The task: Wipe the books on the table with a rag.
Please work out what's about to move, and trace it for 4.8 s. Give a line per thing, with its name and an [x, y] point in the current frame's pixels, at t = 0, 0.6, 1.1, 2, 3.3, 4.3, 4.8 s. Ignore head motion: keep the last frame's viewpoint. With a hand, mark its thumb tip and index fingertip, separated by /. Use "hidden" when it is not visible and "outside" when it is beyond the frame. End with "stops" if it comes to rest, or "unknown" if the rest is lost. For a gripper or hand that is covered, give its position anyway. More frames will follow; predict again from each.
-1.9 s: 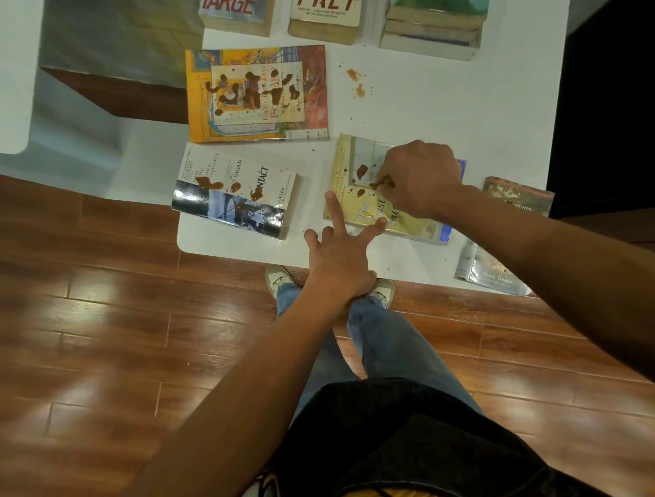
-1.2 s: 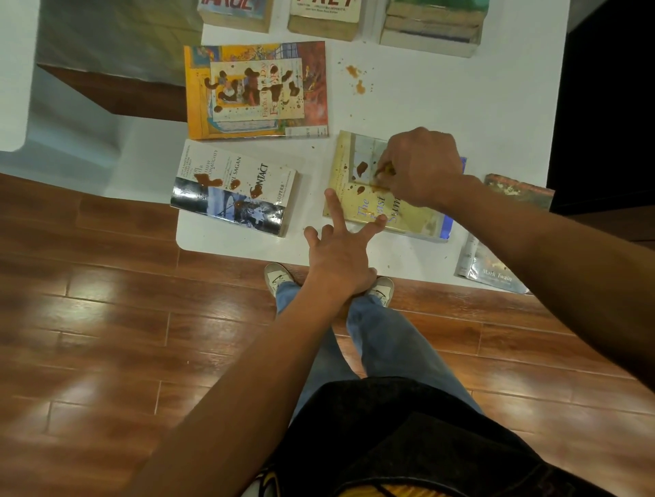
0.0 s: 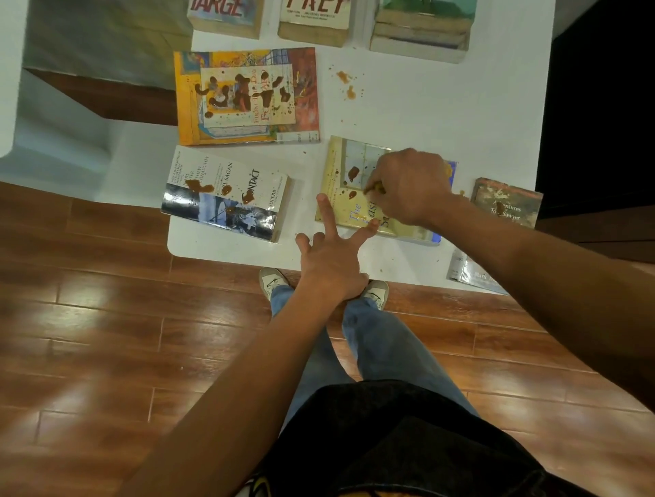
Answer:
olive-yellow rag: [382, 188] [380, 177] [371, 190] [434, 183] [413, 182] [364, 165] [366, 161]
left hand: [360, 271]/[373, 217] [361, 270]/[373, 217] [360, 269]/[371, 215] [362, 265]/[375, 215] [333, 233]/[323, 199] [331, 236]/[319, 202] [330, 238]/[319, 202]
right hand: [375, 186]/[375, 186] [371, 177]/[373, 177] [365, 189]/[364, 189] [421, 176]/[429, 162] [404, 176]/[407, 163] [348, 167]/[348, 159] [339, 158]/[345, 148]

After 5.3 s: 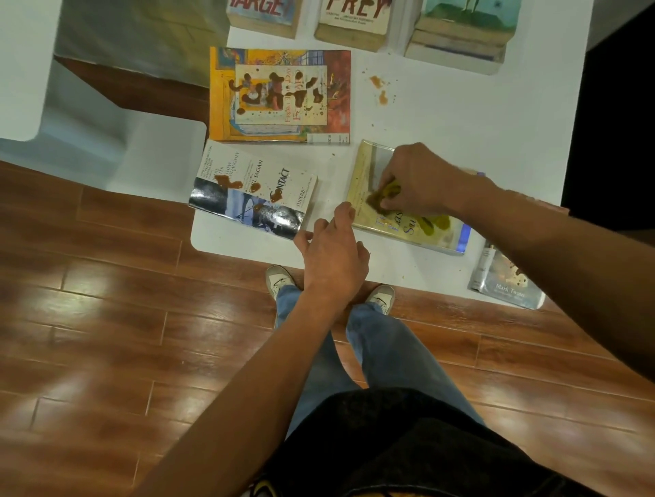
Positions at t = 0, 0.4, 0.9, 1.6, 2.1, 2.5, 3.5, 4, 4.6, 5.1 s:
olive-yellow rag: [397, 199] [394, 190] [391, 166] [379, 209] [467, 216] [466, 187] [479, 149] [547, 94] [546, 109] [509, 106]
left hand: [357, 239]/[347, 204] [359, 241]/[350, 207] [349, 238]/[338, 207] [343, 235]/[329, 200] [354, 236]/[335, 195] [354, 237]/[337, 196] [435, 137]/[436, 158] [540, 68]/[533, 69] [530, 52]/[500, 81] [495, 61]/[493, 82]
right hand: [382, 198]/[381, 188] [379, 189]/[379, 179] [373, 161]/[377, 153] [363, 213]/[361, 204] [447, 219]/[441, 206] [449, 183]/[449, 171] [514, 122]/[492, 121] [624, 43]/[566, 55] [544, 151]/[588, 23] [530, 112]/[537, 88]

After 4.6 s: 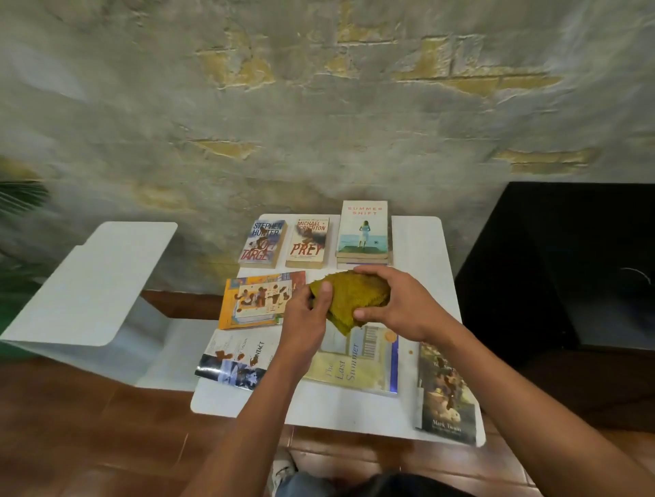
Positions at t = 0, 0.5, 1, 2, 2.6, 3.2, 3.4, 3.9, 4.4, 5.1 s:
olive-yellow rag: [350, 295] [351, 294] [363, 303] [396, 356] [393, 357] [357, 354] [338, 352] [310, 347] [344, 343] [382, 331]
left hand: [327, 278]/[335, 285] [335, 278]/[345, 284] [350, 295]/[348, 310] [305, 377]/[324, 319] [299, 381]/[325, 319] [296, 377]/[323, 320] [294, 372]/[323, 318] [287, 364]/[316, 314] [288, 350]/[310, 303] [292, 338]/[306, 297]
right hand: [350, 313]/[353, 264] [359, 295]/[362, 285] [374, 295]/[371, 305] [385, 355]/[406, 350] [386, 356]/[406, 353] [349, 353]/[366, 347] [331, 351]/[348, 346] [302, 347]/[319, 341] [342, 334]/[359, 337] [372, 327]/[386, 336]

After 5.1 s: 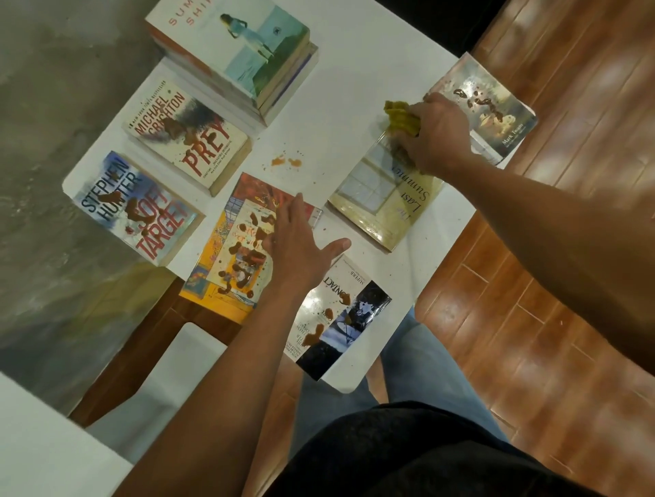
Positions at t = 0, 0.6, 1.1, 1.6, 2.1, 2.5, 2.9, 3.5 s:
olive-yellow rag: [403, 122] [348, 183] [336, 201] [389, 187] [531, 134] [502, 139] [455, 143] [450, 152]
left hand: [348, 235]/[296, 189] [317, 224]/[264, 198] [296, 223]/[262, 202] [298, 213]/[279, 206] [414, 210]/[408, 217] [409, 217]/[394, 240] [396, 224]/[382, 257] [380, 229]/[384, 260]
right hand: [394, 130]/[409, 123] [343, 196]/[351, 186] [328, 210]/[334, 193] [389, 176]/[388, 173] [550, 115]/[531, 112] [513, 118]/[497, 121] [466, 120]/[441, 132] [444, 133]/[431, 147]

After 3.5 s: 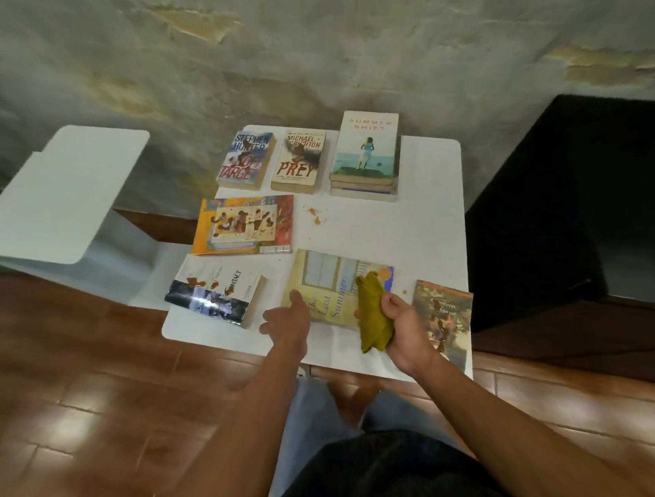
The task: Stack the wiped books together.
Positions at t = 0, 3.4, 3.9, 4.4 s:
yellow paperback book "The Last Summer": [338, 291] hidden hidden [337, 232]
olive-yellow rag: [374, 313] [335, 265] [393, 261] [441, 218]
right hand: [383, 298]/[368, 296] [334, 264]/[342, 236] [400, 239]/[389, 230] [442, 206]/[415, 186]

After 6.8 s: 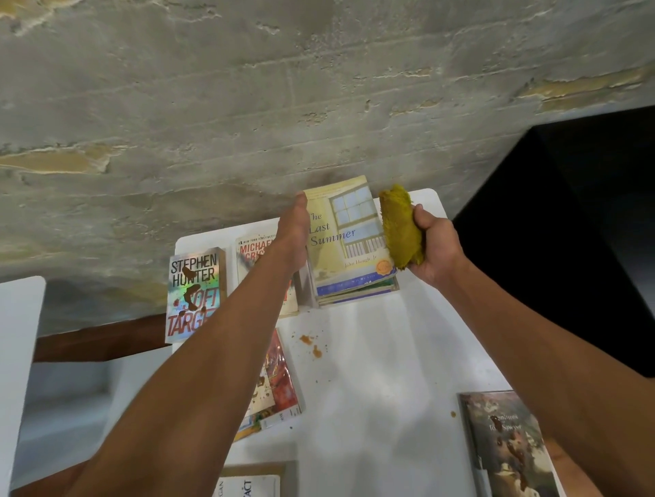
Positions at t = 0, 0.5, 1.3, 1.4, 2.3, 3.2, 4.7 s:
olive-yellow rag: [401, 226] [397, 234] [402, 241] [402, 242] [425, 251] [420, 358] [348, 480]
left hand: [302, 194]/[324, 208] [294, 192]/[328, 207] [301, 222]/[325, 230] [303, 222]/[327, 231] [294, 221]/[326, 229] outside/[206, 494] outside
right hand: [415, 208]/[391, 208] [410, 215]/[387, 213] [414, 224]/[390, 223] [414, 224]/[391, 224] [444, 238]/[424, 238] [427, 371]/[424, 352] outside/[354, 463]

